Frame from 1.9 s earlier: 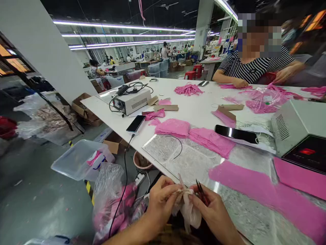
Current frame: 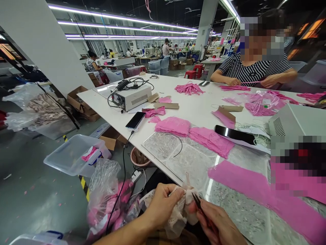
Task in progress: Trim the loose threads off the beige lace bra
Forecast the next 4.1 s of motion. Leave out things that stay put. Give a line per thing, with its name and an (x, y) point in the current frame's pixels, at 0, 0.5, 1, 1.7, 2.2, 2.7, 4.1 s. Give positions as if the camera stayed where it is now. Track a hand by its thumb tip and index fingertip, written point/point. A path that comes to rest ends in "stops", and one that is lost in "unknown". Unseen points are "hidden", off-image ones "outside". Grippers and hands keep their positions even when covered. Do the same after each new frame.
red-handled thread snips: (202, 210) (205, 194) (201, 185) (200, 219) (200, 220) hidden (207, 191)
left hand: (186, 188)/(185, 207) (187, 194)/(178, 206) (181, 197)/(182, 205) (185, 203)/(188, 211) (186, 206)/(186, 214) (187, 202)/(191, 209) (183, 189)/(182, 197)
right hand: (199, 200)/(192, 213) (194, 194)/(193, 199) (190, 186)/(189, 181) (203, 209)/(188, 229) (204, 205)/(190, 228) unknown

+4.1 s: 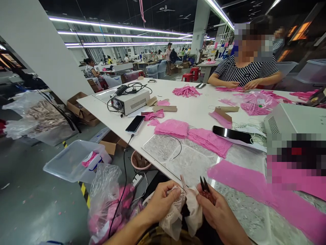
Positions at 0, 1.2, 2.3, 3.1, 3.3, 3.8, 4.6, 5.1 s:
beige lace bra: (182, 211) (181, 210) (181, 210) (179, 211) (178, 211) (178, 211) (176, 210) (174, 212)
red-handled thread snips: (206, 191) (206, 193) (201, 180) (197, 211) (196, 211) (195, 210) (205, 201) (194, 200)
left hand: (183, 189)/(183, 198) (184, 193)/(183, 198) (184, 205)/(185, 207) (186, 202)/(188, 204) (186, 202)/(187, 204) (185, 202)/(186, 205) (183, 201)/(183, 205) (180, 194)/(179, 200)
right hand: (194, 190)/(195, 191) (193, 199)/(193, 195) (193, 179)/(192, 176) (195, 200)/(191, 221) (194, 200)/(189, 219) (193, 200)/(188, 219) (193, 199)/(191, 193) (183, 198)/(187, 201)

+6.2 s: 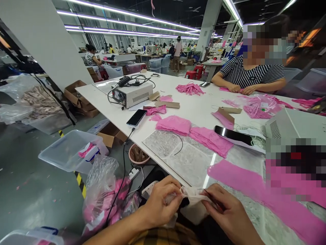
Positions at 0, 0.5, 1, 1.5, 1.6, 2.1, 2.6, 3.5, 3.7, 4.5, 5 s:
beige lace bra: (188, 203) (183, 208) (200, 236) (181, 192) (185, 199) (187, 208) (190, 201) (185, 193) stops
red-handled thread snips: (213, 201) (216, 195) (220, 189) (223, 184) (222, 179) (229, 174) (212, 180) (213, 174) (214, 174) stops
left hand: (181, 197)/(183, 201) (194, 194)/(195, 196) unknown
right hand: (202, 200)/(201, 197) (213, 201)/(209, 205) (222, 218)/(219, 229) (209, 182)/(204, 164) (207, 179)/(202, 165) (214, 175)/(210, 174) (196, 182)/(199, 191) (196, 173)/(194, 178) (196, 173)/(194, 179) (197, 178)/(196, 180) (200, 175)/(196, 176)

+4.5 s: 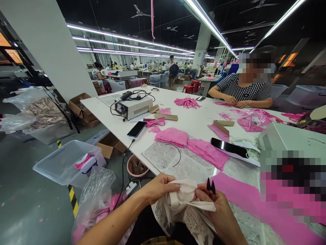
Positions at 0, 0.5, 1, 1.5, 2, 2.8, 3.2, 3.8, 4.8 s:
beige lace bra: (182, 208) (182, 207) (178, 203) (176, 203) (174, 200) (174, 198) (175, 197) (181, 193) (186, 204)
red-handled thread snips: (211, 189) (212, 188) (204, 197) (207, 197) (208, 196) (209, 197) (210, 196) (211, 193) (209, 196)
left hand: (181, 187)/(180, 190) (181, 180)/(180, 187) (179, 177)/(179, 184) (174, 178)/(170, 177) (170, 172)/(167, 175) (165, 172)/(161, 172) (165, 168)/(162, 169) (172, 162)/(172, 161) (183, 207)/(178, 201)
right hand: (195, 190)/(194, 193) (197, 187)/(194, 189) (189, 203)/(185, 194) (192, 198)/(192, 196) (193, 201)/(188, 196) (195, 202)/(191, 193) (196, 201)/(192, 192) (197, 198)/(194, 186) (194, 200)/(191, 181)

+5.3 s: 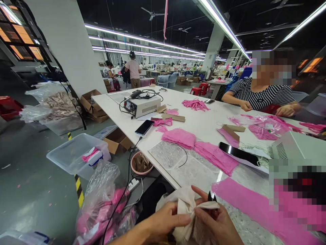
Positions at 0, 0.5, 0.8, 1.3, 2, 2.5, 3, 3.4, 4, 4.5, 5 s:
beige lace bra: (186, 212) (183, 211) (184, 212) (187, 198) (189, 191) (191, 194) (189, 194) (189, 194) (190, 197) stops
red-handled thread snips: (212, 201) (222, 196) (208, 197) (217, 182) (220, 193) (213, 198) (214, 195) (216, 194) (220, 205) (222, 216) (223, 221)
left hand: (191, 221)/(200, 220) (185, 205)/(192, 201) (186, 213)/(191, 189) (184, 197)/(189, 203) (187, 181)/(191, 186) (192, 188)/(196, 190) (189, 186)/(191, 183) (195, 192)/(200, 187) (192, 184)/(192, 182) stops
right hand: (196, 204)/(193, 187) (209, 192)/(201, 186) (194, 201)/(191, 199) (201, 184)/(200, 186) (201, 187)/(200, 189) (200, 191)/(199, 200) (198, 189)/(198, 199) (198, 193)/(198, 200) (202, 200)/(199, 204) (205, 207)/(201, 210) (206, 211)/(202, 216)

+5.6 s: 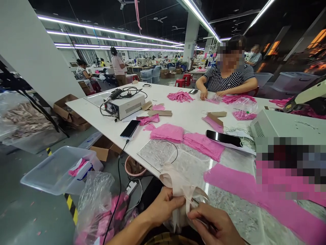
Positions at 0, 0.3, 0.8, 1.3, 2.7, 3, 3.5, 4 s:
beige lace bra: (182, 191) (183, 191) (185, 190) (185, 189) (187, 187) (188, 188) (186, 209) (179, 200)
red-handled thread snips: (206, 223) (196, 224) (200, 214) (198, 217) (201, 217) (198, 214) (200, 202) (192, 199)
left hand: (190, 198)/(197, 201) (190, 199)/(196, 202) (190, 204)/(194, 214) (190, 208)/(185, 218) (193, 209)/(196, 219) (195, 209)/(197, 221) (189, 204)/(187, 193) (181, 209)/(178, 211)
right hand: (193, 218)/(190, 225) (190, 222)/(181, 216) (201, 207)/(193, 231) (196, 209)/(192, 235) (195, 212)/(209, 235) (197, 209)/(200, 231) (189, 199)/(191, 208) (181, 195)/(183, 203)

